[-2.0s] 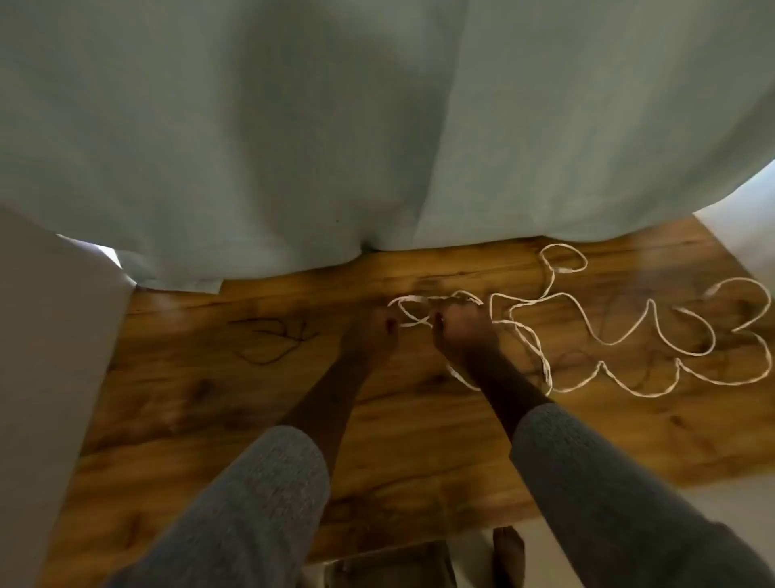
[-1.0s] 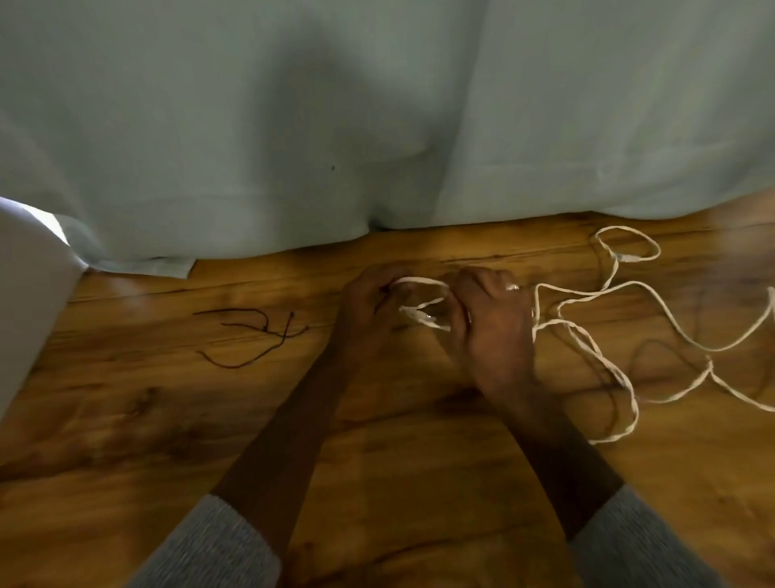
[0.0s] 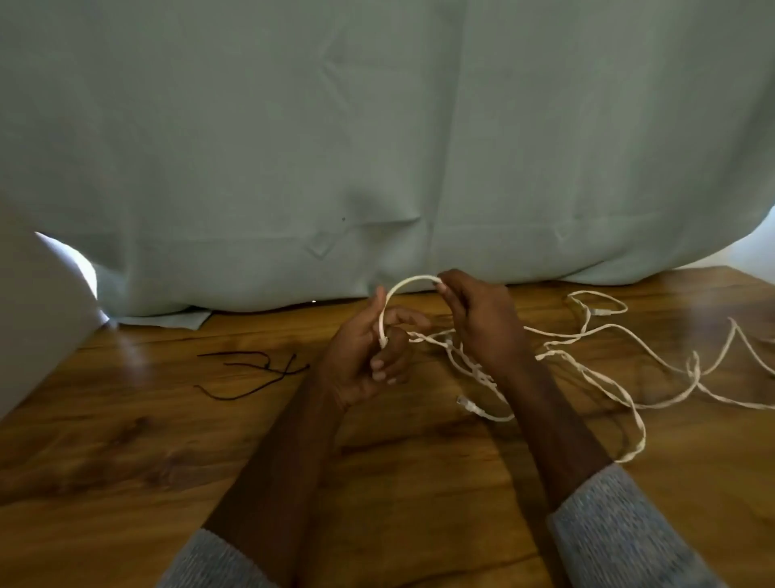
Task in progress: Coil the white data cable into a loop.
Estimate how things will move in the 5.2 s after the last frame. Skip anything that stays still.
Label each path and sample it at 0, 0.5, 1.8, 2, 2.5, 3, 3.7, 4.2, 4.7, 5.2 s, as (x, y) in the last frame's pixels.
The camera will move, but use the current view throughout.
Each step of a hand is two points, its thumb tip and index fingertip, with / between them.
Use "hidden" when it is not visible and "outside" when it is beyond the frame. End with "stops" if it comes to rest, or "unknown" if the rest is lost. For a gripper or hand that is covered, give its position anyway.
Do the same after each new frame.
white data cable: (412, 279) (400, 305) (423, 332) (417, 327) (413, 323) (417, 288) (426, 308) (423, 315) (443, 330) (420, 303)
left hand: (387, 290)/(432, 325) (395, 265)/(407, 251) (427, 308)/(444, 351) (419, 303)/(450, 342) (426, 311)/(459, 349) (423, 258)/(463, 264) (418, 266)/(418, 255) (417, 275)/(410, 260) (447, 300)/(468, 354) (427, 276)/(475, 286)
right hand: (442, 281)/(436, 287) (402, 343)/(400, 335) (437, 319)/(431, 332) (439, 319)/(419, 317) (436, 310)/(427, 322) (439, 319)/(438, 309) (437, 355)/(444, 361) (443, 367)/(443, 374) (463, 317)/(454, 316) (450, 338)/(448, 331)

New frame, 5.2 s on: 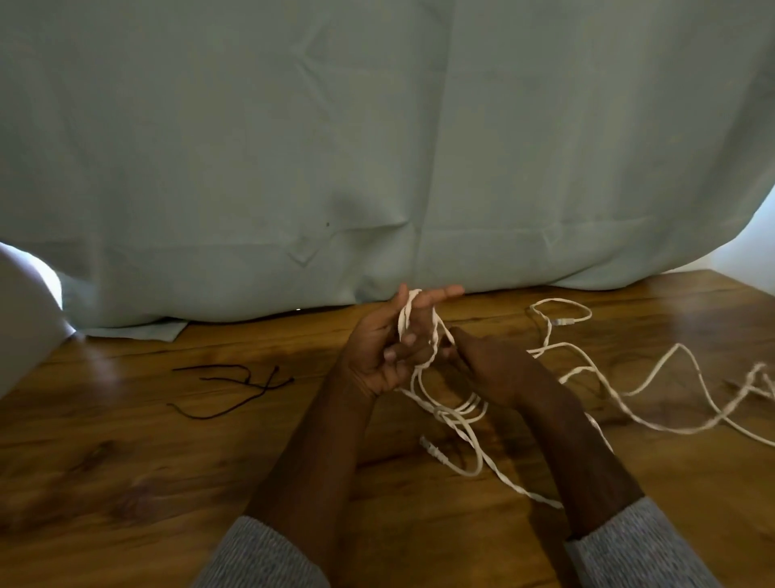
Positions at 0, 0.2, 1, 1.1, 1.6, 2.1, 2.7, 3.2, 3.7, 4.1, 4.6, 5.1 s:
white data cable: (409, 313) (405, 316) (426, 344) (426, 350) (419, 345) (447, 348) (447, 326) (423, 301) (399, 320) (374, 337) (429, 350) (434, 350)
left hand: (416, 285)/(466, 294) (394, 273)/(436, 269) (430, 304)/(445, 330) (434, 310)/(439, 344) (436, 315)/(431, 365) (435, 310)/(420, 346) (417, 295)/(449, 306) (384, 277)/(419, 275) (354, 296)/(391, 294) (356, 300)/(374, 297) (424, 324)/(433, 358) (408, 320)/(418, 356)
right hand: (441, 349)/(439, 341) (436, 372)/(435, 365) (432, 360)/(428, 360) (441, 352)/(435, 351) (437, 328)/(426, 344) (446, 315)/(444, 336) (449, 340)/(444, 330) (433, 352)/(438, 346) (422, 348)/(434, 356) (411, 375)/(419, 365) (420, 358)/(436, 353) (440, 322)/(424, 326)

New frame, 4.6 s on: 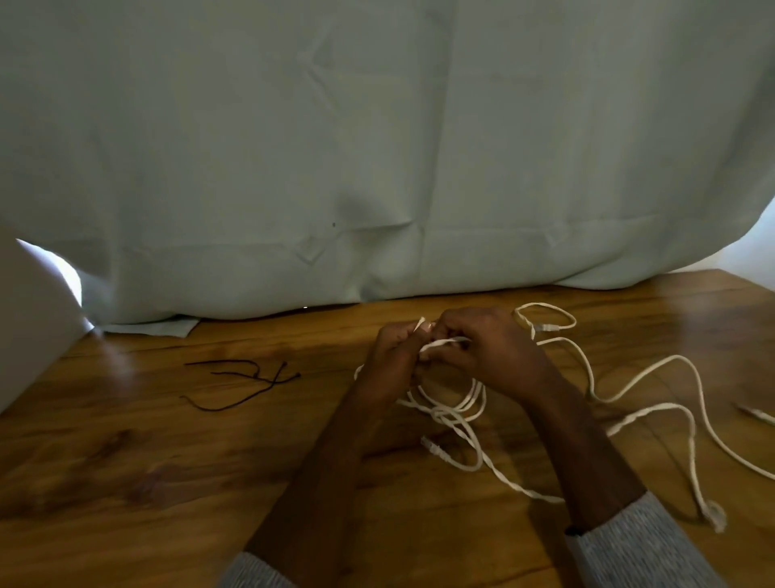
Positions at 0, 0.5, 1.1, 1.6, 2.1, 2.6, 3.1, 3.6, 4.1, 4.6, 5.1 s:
white data cable: (431, 344) (436, 345) (430, 329) (413, 326) (419, 327) (427, 327) (407, 315) (393, 310) (383, 317) (416, 309) (435, 326)
left hand: (426, 320)/(435, 353) (411, 316)/(419, 350) (402, 311)/(414, 349) (401, 317)/(422, 340) (403, 311)/(426, 346) (387, 300)/(402, 329) (357, 294)/(399, 303) (351, 294)/(384, 293) (366, 286)/(381, 282) (430, 310)/(437, 313) (447, 326)/(443, 348)
right hand: (421, 352)/(437, 348) (441, 317)/(426, 322) (424, 332)/(417, 319) (434, 313)/(418, 312) (430, 314)/(417, 312) (447, 309)/(431, 329) (441, 337)/(442, 325) (416, 353)/(421, 348) (418, 379)/(410, 360) (424, 359)/(420, 360) (434, 330)/(429, 305)

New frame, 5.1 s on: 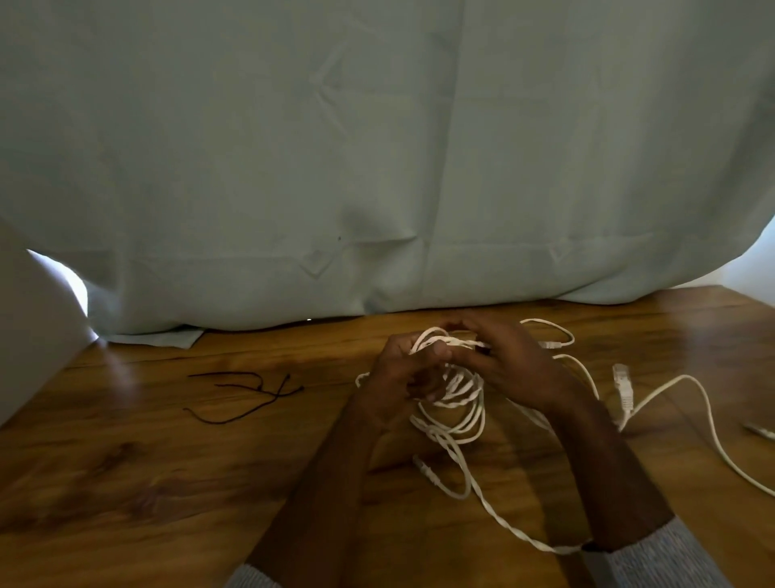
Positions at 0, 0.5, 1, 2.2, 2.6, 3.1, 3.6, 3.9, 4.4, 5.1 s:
white data cable: (441, 342) (453, 366) (454, 364) (448, 351) (423, 330) (414, 319) (423, 331) (433, 354) (444, 352) (355, 376)
left hand: (453, 342)/(448, 364) (437, 339)/(447, 368) (420, 315)/(438, 358) (410, 321)/(428, 338) (386, 311)/(409, 317) (400, 310)/(419, 316) (422, 327)/(434, 330) (421, 330)/(424, 338) (444, 313)/(451, 359) (333, 336)/(354, 374)
right hand: (440, 347)/(434, 321) (439, 332)/(442, 345) (444, 326)/(436, 331) (459, 343)/(459, 347) (448, 357)/(455, 351) (420, 378)/(417, 365) (435, 373)/(419, 372) (445, 341)/(435, 334) (471, 305)/(454, 331) (354, 359)/(369, 354)

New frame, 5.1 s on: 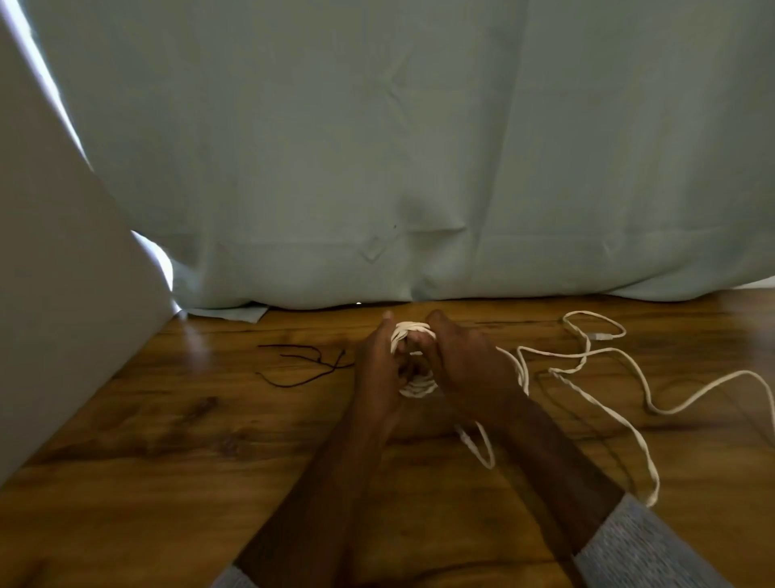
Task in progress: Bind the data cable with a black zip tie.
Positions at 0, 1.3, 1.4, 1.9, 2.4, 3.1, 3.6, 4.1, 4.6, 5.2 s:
white data cable: (412, 349) (271, 384) (271, 384) (275, 378) (300, 358) (346, 348) (370, 388) (373, 394) (358, 416) (362, 388)
black zip tie: (309, 379) (315, 378) (314, 378) (306, 339) (327, 388) (331, 329) (361, 345) (380, 343) (338, 383) (361, 349)
left hand: (392, 313)/(410, 347) (225, 353)/(233, 375) (224, 352)/(241, 374) (219, 355)/(245, 373) (242, 338)/(266, 351) (332, 331)/(343, 348) (364, 337)/(362, 364) (374, 345)/(368, 365) (354, 360)/(351, 377) (358, 334)/(366, 341)
right hand: (413, 332)/(424, 330) (349, 358)/(340, 356) (329, 370)/(322, 361) (325, 341)/(325, 345) (334, 386)/(341, 387) (341, 360)/(351, 358) (366, 333)/(360, 336) (395, 309)/(394, 307) (340, 387)/(333, 375) (367, 333)/(366, 335)

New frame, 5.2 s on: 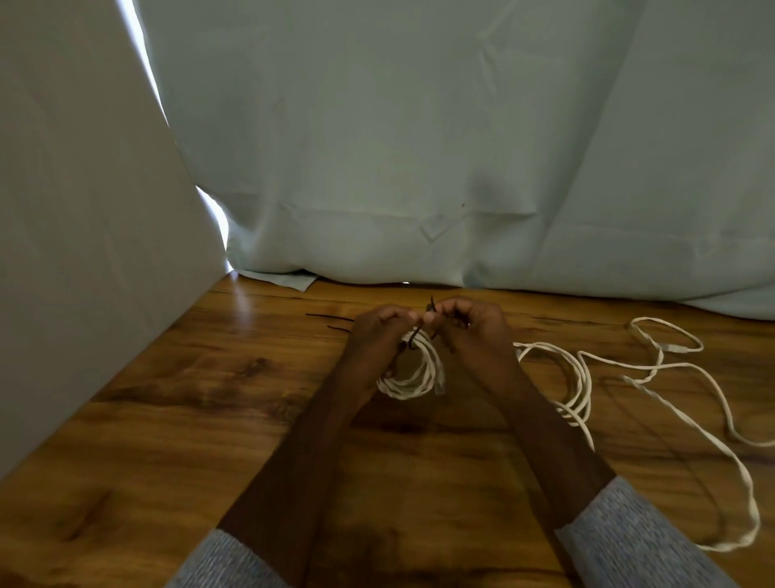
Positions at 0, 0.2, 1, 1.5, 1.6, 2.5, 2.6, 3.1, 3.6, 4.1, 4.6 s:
black zip tie: (418, 330) (419, 331) (427, 334) (417, 337) (416, 338) (412, 333) (413, 333) (412, 336) (420, 346) (430, 320) (452, 318)
left hand: (415, 314)/(422, 323) (420, 315)/(427, 332) (425, 327)/(434, 331) (424, 323)/(431, 328) (425, 324)/(432, 328) (425, 319)/(426, 331) (423, 321)/(425, 334) (421, 325)/(420, 339) (425, 328)/(426, 341) (436, 328)/(429, 315) (434, 330)/(440, 336)
right hand: (426, 315)/(425, 317) (430, 319)/(427, 321) (447, 305)/(445, 302) (437, 320)/(430, 308) (436, 320)/(429, 306) (434, 321)/(431, 302) (436, 321)/(431, 304) (438, 320)/(430, 306) (432, 320)/(426, 309) (446, 305)/(439, 306) (495, 274)/(491, 270)

